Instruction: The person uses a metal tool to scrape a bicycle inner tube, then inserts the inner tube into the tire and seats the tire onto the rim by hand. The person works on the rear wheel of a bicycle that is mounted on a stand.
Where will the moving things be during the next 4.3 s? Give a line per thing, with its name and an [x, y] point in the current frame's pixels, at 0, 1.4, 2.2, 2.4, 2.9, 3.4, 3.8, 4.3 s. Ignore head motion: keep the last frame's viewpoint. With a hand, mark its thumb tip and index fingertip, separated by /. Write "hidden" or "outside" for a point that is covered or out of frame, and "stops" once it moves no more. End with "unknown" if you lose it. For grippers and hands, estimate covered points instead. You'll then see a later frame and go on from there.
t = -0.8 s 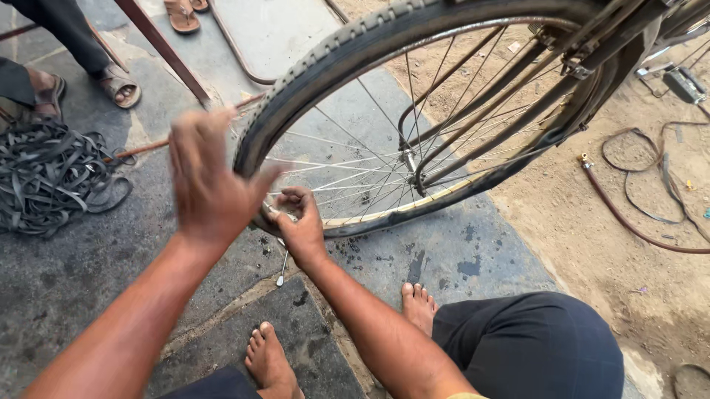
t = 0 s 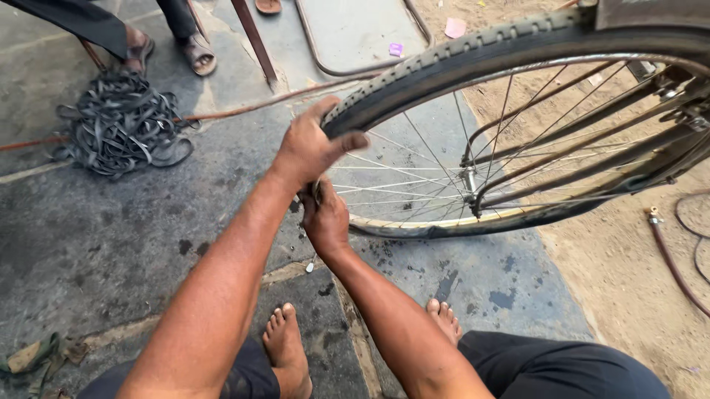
left hand: [368, 142]/[343, 111] [327, 159]/[309, 147] [313, 160]/[298, 147] [317, 158]/[291, 124] [368, 167]/[321, 96] [361, 161]/[328, 98] [326, 118]/[333, 107] [334, 151]/[351, 156]
right hand: [302, 189]/[313, 164] [365, 247]/[373, 228] [382, 250]/[396, 227] [381, 250]/[395, 227] [379, 248]/[396, 222] [383, 247]/[397, 222] [386, 245]/[399, 219] [388, 248]/[399, 225]

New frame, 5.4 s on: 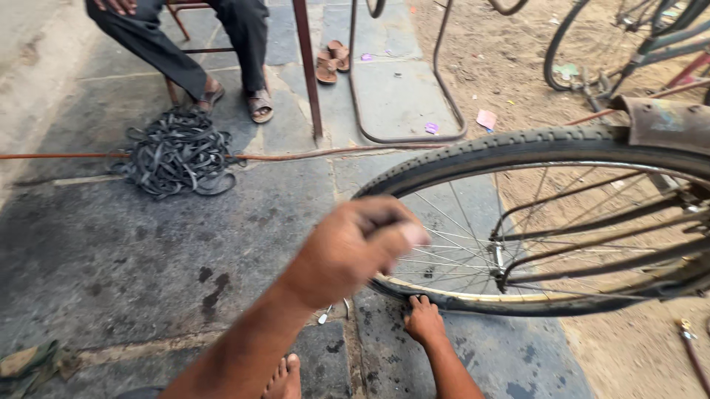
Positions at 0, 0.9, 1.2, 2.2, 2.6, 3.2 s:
left hand: [412, 235]/[415, 242] [398, 228]/[384, 164] [405, 222]/[389, 162] [395, 285]/[392, 282] [348, 298]/[356, 285] [410, 234]/[400, 192]
right hand: [405, 315]/[410, 293] [401, 319]/[409, 295] [400, 318]/[409, 294] [392, 321]/[404, 295] [376, 324]/[392, 296] [381, 308]/[397, 282]

